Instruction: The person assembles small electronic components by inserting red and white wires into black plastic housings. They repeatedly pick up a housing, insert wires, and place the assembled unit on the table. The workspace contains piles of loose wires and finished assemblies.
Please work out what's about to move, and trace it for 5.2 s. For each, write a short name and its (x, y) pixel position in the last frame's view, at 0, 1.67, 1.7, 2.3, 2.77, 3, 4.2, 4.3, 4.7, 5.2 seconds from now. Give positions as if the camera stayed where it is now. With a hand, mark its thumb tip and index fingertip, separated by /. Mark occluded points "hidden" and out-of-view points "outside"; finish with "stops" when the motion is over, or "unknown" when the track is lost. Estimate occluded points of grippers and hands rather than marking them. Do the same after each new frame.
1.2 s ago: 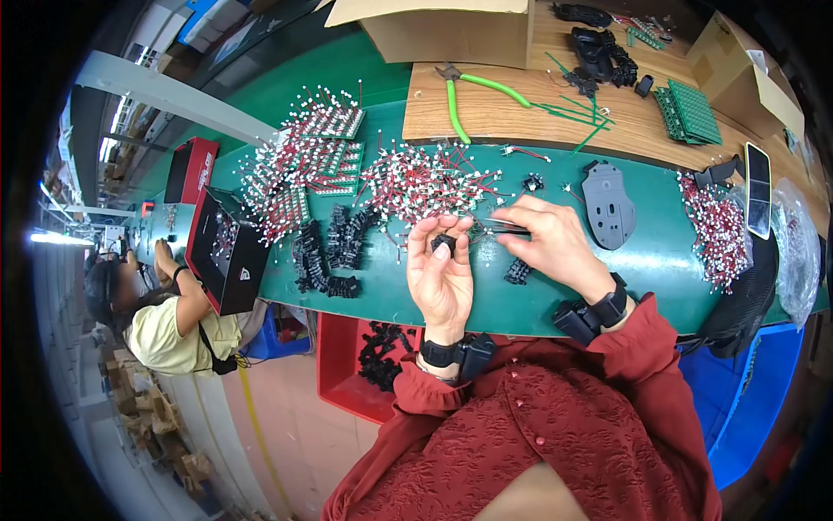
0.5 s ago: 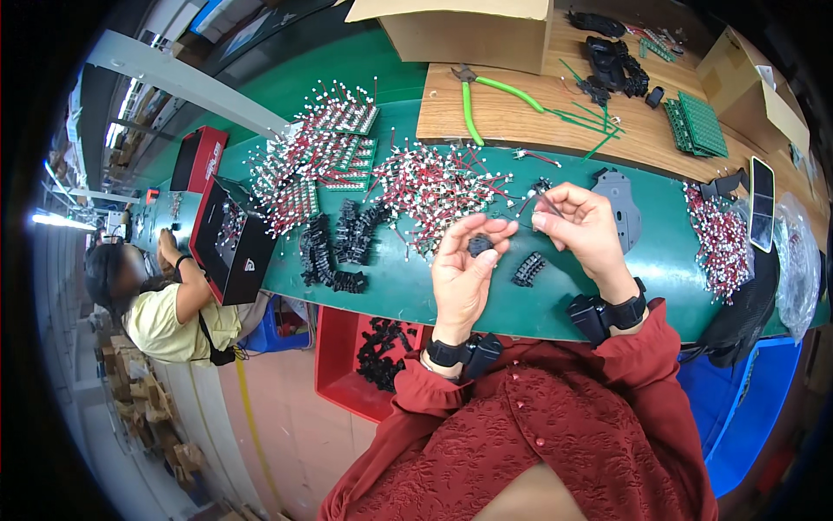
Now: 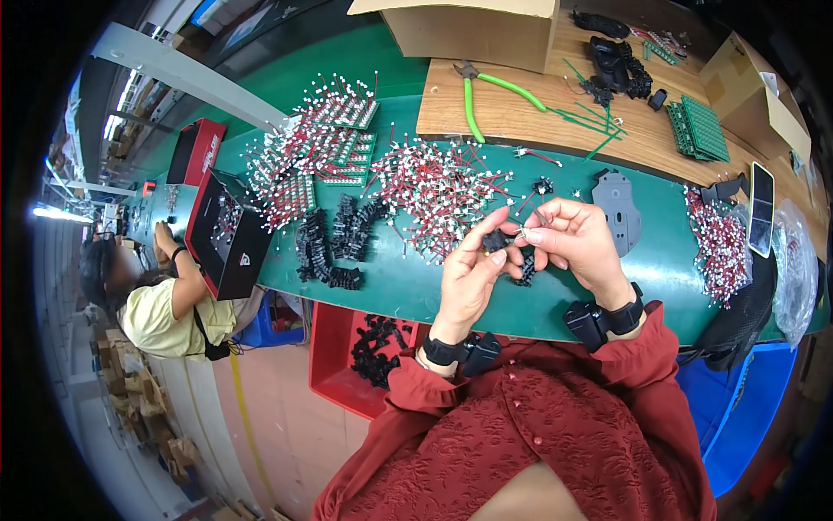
metal tweezers: (541, 218) (547, 244) (548, 244) (546, 245) (539, 235) (542, 244) (539, 235) stops
black plastic housing: (495, 241) (513, 250) (512, 251) (512, 253) (512, 257) (507, 256) (506, 246) (505, 244) (513, 247) (520, 257)
small circuit board with red wire: (519, 232) (526, 251) (527, 252) (525, 249) (524, 248) (518, 253) (516, 242) (515, 240) hidden hidden
left hand: (504, 251)/(507, 217) (517, 258)/(513, 231) (517, 258)/(513, 231) (521, 262)/(512, 235) (503, 258)/(516, 230) (496, 256)/(512, 231) (503, 251)/(506, 224) (505, 252)/(508, 224) (522, 262)/(516, 227) (530, 266)/(523, 239)
right hand: (535, 234)/(528, 225) (530, 253)/(530, 242) (530, 254)/(530, 243) (527, 252)/(531, 248) (526, 247)/(528, 246) (523, 256)/(522, 248) (523, 243)/(525, 243) (522, 244)/(524, 242) (526, 242)/(531, 240) (535, 251)/(543, 250)

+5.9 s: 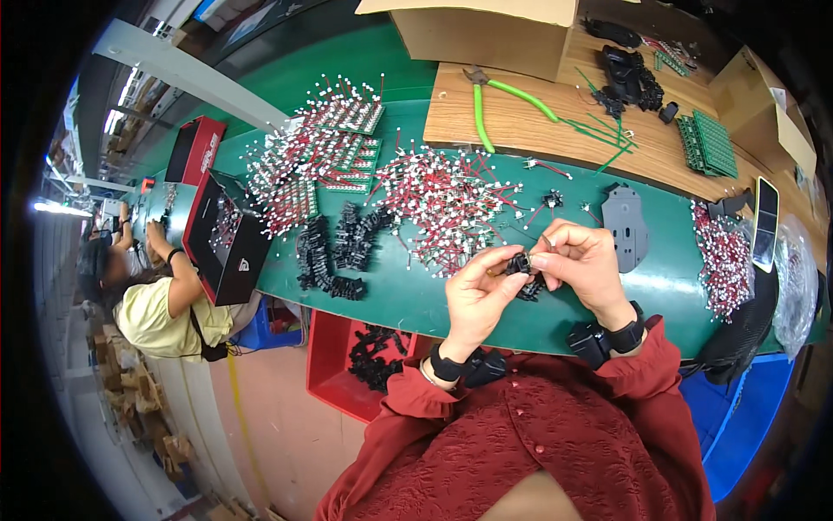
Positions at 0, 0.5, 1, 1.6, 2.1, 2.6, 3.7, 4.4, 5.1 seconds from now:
metal tweezers: (552, 245) (555, 261) (553, 260) (554, 247) (559, 263) (557, 265) (557, 261) (558, 270) (562, 270)
right hand: (539, 258)/(539, 256) (535, 268)/(536, 259) (535, 263)/(537, 261) (539, 262)/(541, 256) (542, 268)/(542, 255) (537, 272)/(538, 259) (540, 274)/(542, 271) (537, 274)/(539, 265) (539, 275)/(543, 272)

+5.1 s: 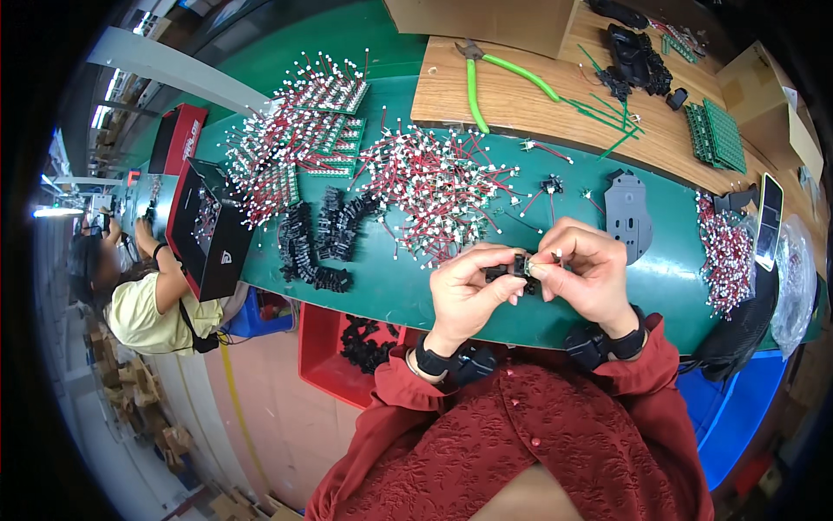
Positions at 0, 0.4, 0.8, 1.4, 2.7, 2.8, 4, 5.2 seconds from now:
metal tweezers: (562, 263) (564, 252) (566, 243) (568, 228) (586, 225) (599, 223) (552, 159) (517, 201)
black plastic housing: (519, 266) (522, 277) (513, 276) (530, 258) (530, 225) (499, 216) (490, 269) (514, 296)
black plastic housing: (496, 274) (499, 281) (492, 281) (506, 278) (504, 242) (501, 246) (474, 277) (492, 296)
small circuit board with red wire: (530, 266) (531, 274) (526, 277) (535, 260) (552, 241) (559, 229) (521, 151) hidden
left hand: (519, 281)/(514, 253) (517, 291)/(517, 263) (514, 291)/(509, 264) (535, 272)/(524, 245) (534, 244)/(526, 214) (505, 233)/(504, 211) (487, 284)/(490, 260) (513, 314)/(519, 289)
right hand: (537, 268)/(541, 265) (538, 279)/(543, 279) (533, 278)/(538, 276) (550, 249)/(546, 247) (553, 233)/(554, 232) (560, 228)/(565, 225) (535, 185)/(551, 180) (513, 223)/(529, 217)

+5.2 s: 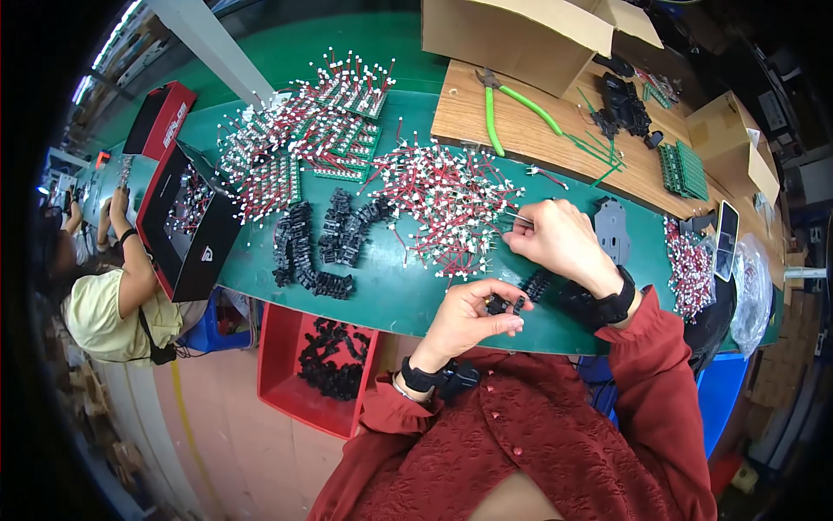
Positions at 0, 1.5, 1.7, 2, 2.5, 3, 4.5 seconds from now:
metal tweezers: (517, 220) (519, 159) (516, 161) (544, 155) (545, 175) (585, 243) (572, 280)
black plastic housing: (517, 305) (520, 302) (519, 299) (517, 299) (511, 294) (520, 272) (530, 279)
black plastic housing: (496, 305) (499, 303) (498, 302) (497, 302) (493, 298) (504, 281) (504, 285)
small circuit board with red wire: hidden hidden hidden hidden (529, 206) (543, 261) (544, 277)
left hand: (517, 321)/(521, 298) (517, 317)/(522, 296) (516, 316)/(521, 295) (515, 313)/(518, 294) (511, 309)/(513, 287) (524, 290)/(520, 260) (535, 295)/(530, 266)
right hand: (513, 239)/(526, 234) (526, 175)/(533, 170) (529, 177)/(532, 173) (537, 177)/(541, 174) (536, 193)/(526, 190) (559, 253)/(552, 252) (551, 283)/(556, 271)

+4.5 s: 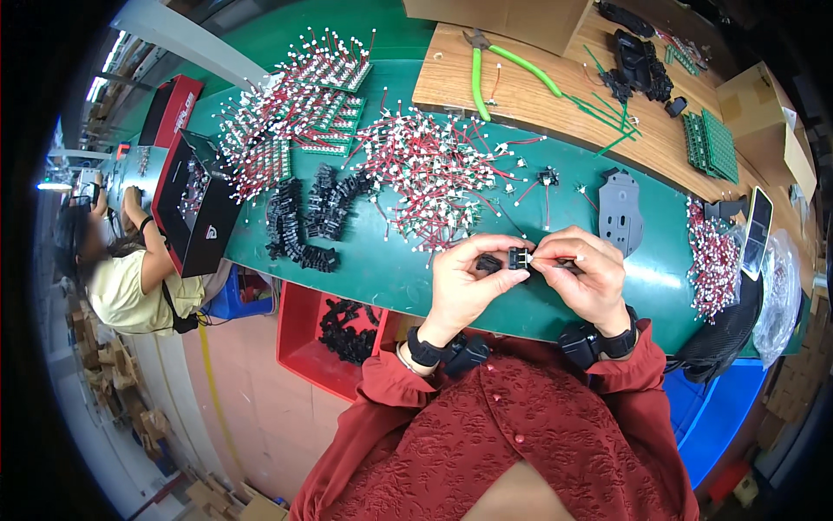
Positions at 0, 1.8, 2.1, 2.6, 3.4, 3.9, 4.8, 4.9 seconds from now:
metal tweezers: (562, 263) (533, 250) (532, 259) (525, 264) (571, 265) (587, 271) (506, 195) (519, 188)
black plastic housing: (518, 258) (520, 254) (523, 262) (516, 267) (508, 248) (518, 218) hidden hidden
black plastic housing: (488, 263) (489, 260) (493, 266) (488, 270) (477, 258) (474, 259) (468, 260) (465, 263)
small circuit board with red wire: (530, 258) (525, 263) (529, 271) (523, 275) (504, 257) hidden hidden hidden
small circuit board with red wire: hidden hidden hidden hidden hidden hidden (487, 194) (497, 176)
left hand: (523, 276)/(518, 244) (513, 257)/(517, 244) (520, 266)/(524, 251) (513, 268)/(514, 254) (502, 252)/(506, 237) (524, 183)/(526, 166) (466, 266)/(471, 243) (466, 267)/(475, 252)
right hand: (539, 265)/(543, 252) (557, 270)/(550, 246) (560, 275)/(549, 250) (539, 278)/(533, 260) (558, 276)/(562, 249) (570, 277)/(572, 257) (510, 205)/(507, 191) (515, 198)/(515, 182)

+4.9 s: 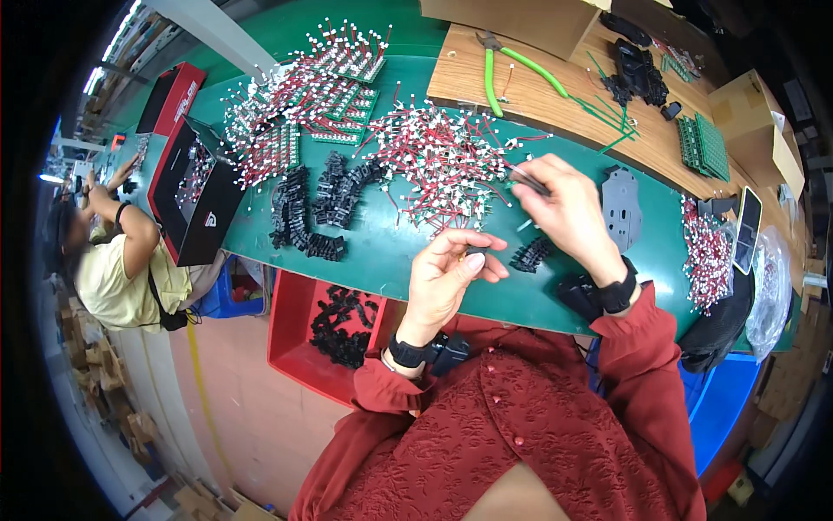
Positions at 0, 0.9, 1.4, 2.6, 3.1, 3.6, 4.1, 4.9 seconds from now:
metal tweezers: (527, 181) (562, 226) (583, 256) (587, 267) (587, 273) (579, 282) (582, 271) (585, 256)
black plastic housing: (476, 251) hidden hidden (527, 259) (526, 274) (528, 273) (538, 265) (521, 248)
small circuit board with red wire: (506, 169) (517, 254) (532, 265) (545, 256) (544, 271) (540, 272) (548, 263) (528, 261)
left hand: (478, 255)/(486, 240) (500, 252)/(504, 250) (515, 262)/(522, 263) (521, 275)/(529, 234) (510, 272)/(535, 252) (517, 273)/(539, 251) (522, 261)/(542, 244) (508, 251)/(517, 239)
right hand: (523, 190)/(523, 175) (575, 293)/(571, 265) (541, 266)/(543, 253) (556, 262)/(559, 253) (554, 273)/(554, 262) (553, 277)/(554, 266) (556, 266)/(558, 258) (575, 269)/(579, 238)

